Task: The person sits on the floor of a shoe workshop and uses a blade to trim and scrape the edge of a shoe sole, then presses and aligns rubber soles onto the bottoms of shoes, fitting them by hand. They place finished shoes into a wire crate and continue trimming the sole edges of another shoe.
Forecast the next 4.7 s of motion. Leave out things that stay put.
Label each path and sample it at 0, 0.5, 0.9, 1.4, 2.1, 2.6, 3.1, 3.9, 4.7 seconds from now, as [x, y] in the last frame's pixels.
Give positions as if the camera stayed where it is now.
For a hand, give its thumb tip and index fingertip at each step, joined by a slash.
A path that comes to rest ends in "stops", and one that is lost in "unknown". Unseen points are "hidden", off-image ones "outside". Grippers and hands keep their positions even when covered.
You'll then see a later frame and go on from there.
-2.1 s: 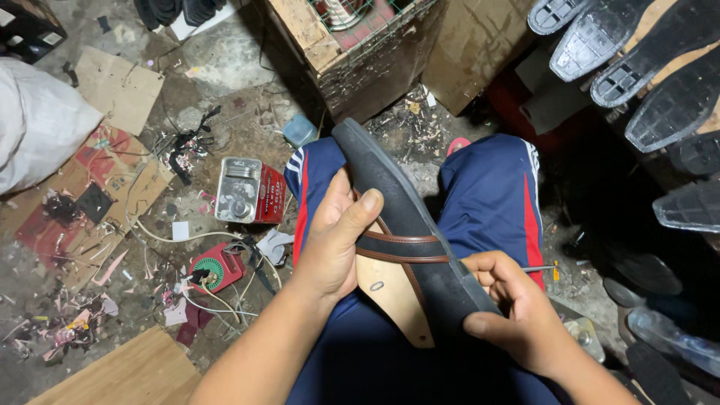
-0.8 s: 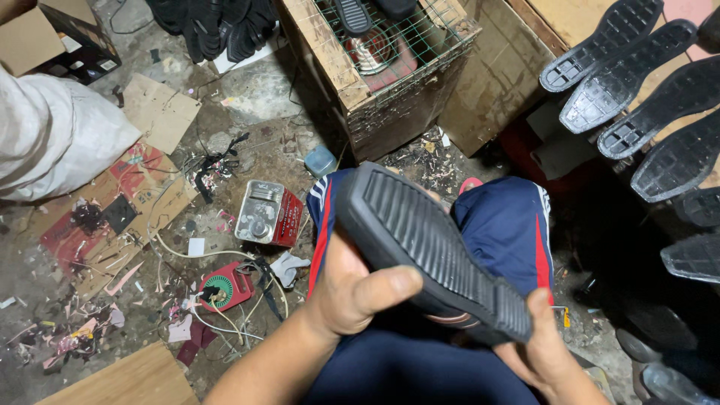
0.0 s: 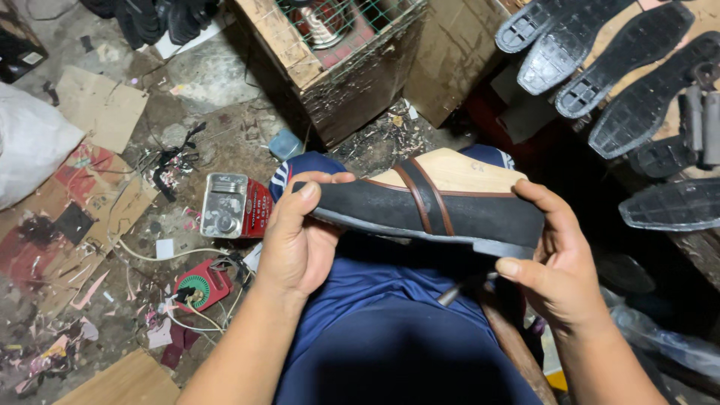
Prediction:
black strap shoe with attached sole on a wooden last: [422, 208] [420, 209] [448, 232] [360, 247] [383, 249] [377, 251] [368, 248] [371, 242] [378, 245]
cobbler's hammer with wooden handle: [501, 326] [501, 326] [501, 326] [501, 326] [562, 286] [422, 255] [385, 244] [378, 224] [343, 196]
left hand: [310, 190]/[324, 181] [300, 197]/[318, 183] [295, 201]/[351, 185] [381, 208]/[378, 126] [362, 222]/[338, 187] [361, 189]/[355, 195] [358, 181]/[357, 189] [352, 159]/[351, 188] [339, 158]/[347, 189]
right hand: [502, 267]/[520, 187] [493, 276]/[511, 192] [552, 249]/[552, 164] [436, 191]/[428, 136] [538, 293]/[559, 271] [430, 261]/[414, 225] [379, 244]/[377, 217] [380, 221]/[367, 196] [354, 205]/[342, 177]

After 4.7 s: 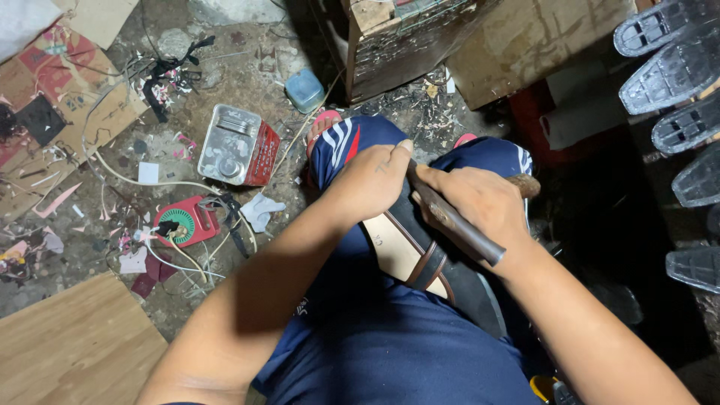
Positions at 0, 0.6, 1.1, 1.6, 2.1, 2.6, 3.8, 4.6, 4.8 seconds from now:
black strap shoe with attached sole on a wooden last: [425, 250] [427, 254] [460, 282] [518, 318] [473, 288] [491, 311] [455, 270] stops
cobbler's hammer with wooden handle: [456, 219] [458, 210] [530, 274] [690, 284] [618, 350] [613, 379] [563, 349] [574, 340] [579, 350]
left hand: [407, 141]/[399, 175] [407, 135]/[399, 171] [460, 190]/[452, 197] [526, 243]/[513, 201] [460, 206]/[466, 196] [506, 236]/[506, 215] [454, 232]/[447, 190] [466, 234]/[459, 186] [458, 231]/[453, 187]
right hand: [426, 209]/[422, 174] [421, 198]/[419, 163] [470, 253]/[497, 207] [545, 204]/[587, 158] [538, 302]/[567, 271] [507, 302]/[546, 286] [487, 303]/[510, 270] [496, 306]/[518, 275] [505, 319]/[519, 285]

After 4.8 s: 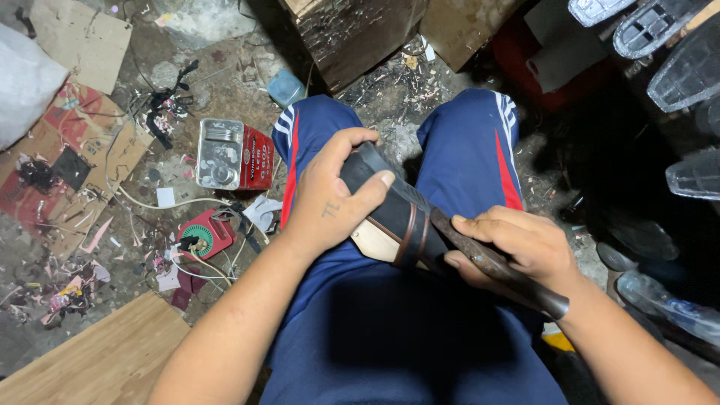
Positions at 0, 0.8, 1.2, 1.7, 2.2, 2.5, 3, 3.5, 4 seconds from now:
black strap shoe with attached sole on a wooden last: [398, 216] [398, 216] [399, 218] [402, 213] [407, 218] [412, 219] [432, 232] [358, 230] [461, 252]
cobbler's hammer with wooden handle: [495, 264] [489, 262] [496, 264] [497, 264] [552, 281] [547, 269] [578, 267] [476, 254] hidden
left hand: [387, 178]/[375, 136] [385, 177]/[374, 140] [384, 173]/[375, 138] [391, 170]/[378, 133] [388, 172]/[378, 137] [392, 186]/[384, 128] [446, 258]/[442, 138] [388, 252]/[383, 164] [432, 202]/[431, 163]
right hand: [450, 256]/[454, 219] [446, 250]/[454, 219] [451, 254]/[454, 220] [458, 254]/[463, 223] [506, 280]/[515, 259] [501, 270]/[510, 257] [525, 258]/[538, 262] [464, 270]/[493, 255] [470, 304]/[487, 189]

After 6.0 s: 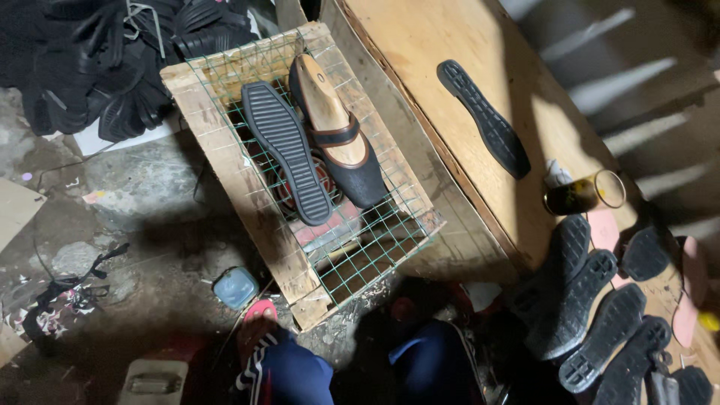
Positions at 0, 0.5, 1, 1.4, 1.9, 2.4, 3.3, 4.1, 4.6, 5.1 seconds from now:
cobbler's hammer with wooden handle: hidden hidden hidden hidden outside [632, 339] [624, 351] stops
black strap shoe with pink underside: hidden hidden hidden outside outside outside outside [442, 401] [446, 331] [332, 115]
black strap shoe with pink underside: [335, 133] [335, 133] [335, 133] [335, 133] [335, 133] [335, 133] [335, 133] [328, 132] [253, 206] outside

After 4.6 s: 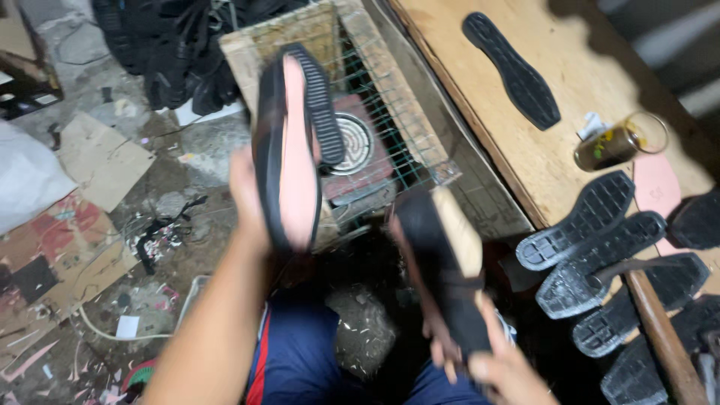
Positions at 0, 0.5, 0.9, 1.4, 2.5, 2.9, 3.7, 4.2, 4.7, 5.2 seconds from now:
black strap shoe with pink underside: [443, 270] [362, 57] [358, 65] [366, 83] stops
black strap shoe with pink underside: [286, 152] [324, 344] [299, 339] [300, 340] [309, 334] [310, 338] [312, 333] [312, 327] [323, 331] [328, 331]
black ribbed rubber sole: [319, 107] [319, 107] [319, 107] [319, 107] [328, 209] stops
black ribbed rubber sole: [513, 71] [513, 71] [513, 71] [513, 71] [513, 71] [510, 61] [492, 138] [460, 169] [383, 131] [310, 95]
left hand: [254, 125]/[285, 107] [262, 326]/[304, 337] [236, 314]/[284, 328] [252, 308]/[291, 330] [263, 307]/[305, 326] [267, 302]/[313, 321] [274, 307]/[317, 319] [273, 308]/[312, 320] [249, 315]/[293, 325] [268, 303]/[308, 327]
right hand: [455, 341]/[454, 278] [312, 121]/[340, 50] [295, 120]/[324, 49] [383, 92]/[396, 80] [383, 232]/[382, 239] [486, 78]/[501, 67] [487, 156]/[498, 127] [434, 161]/[433, 134] unknown

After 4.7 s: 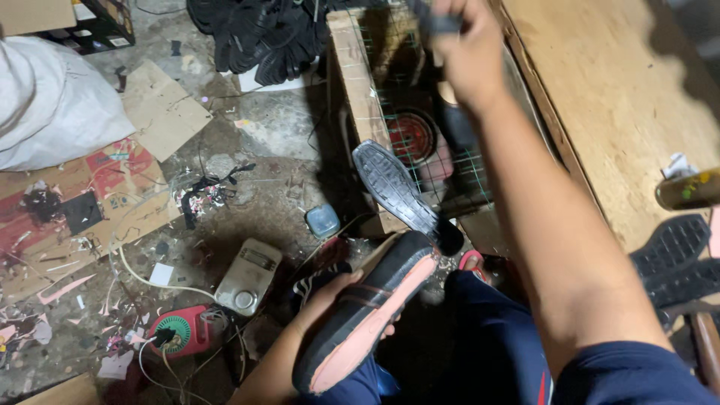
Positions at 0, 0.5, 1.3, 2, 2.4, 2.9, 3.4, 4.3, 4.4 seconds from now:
black strap shoe with pink underside: [367, 313] [363, 312] [365, 312] [342, 398] outside outside outside outside outside
black ribbed rubber sole: [403, 197] [403, 197] [403, 197] [529, 245] [442, 397] outside outside [406, 403] [405, 403]
black ribbed rubber sole: [468, 130] [403, 84] [404, 92] [410, 108] stops
left hand: [349, 280]/[385, 298] [355, 274]/[389, 304] [361, 271]/[398, 296] [334, 341]/[378, 373] outside outside/[295, 374] outside/[361, 398] outside outside

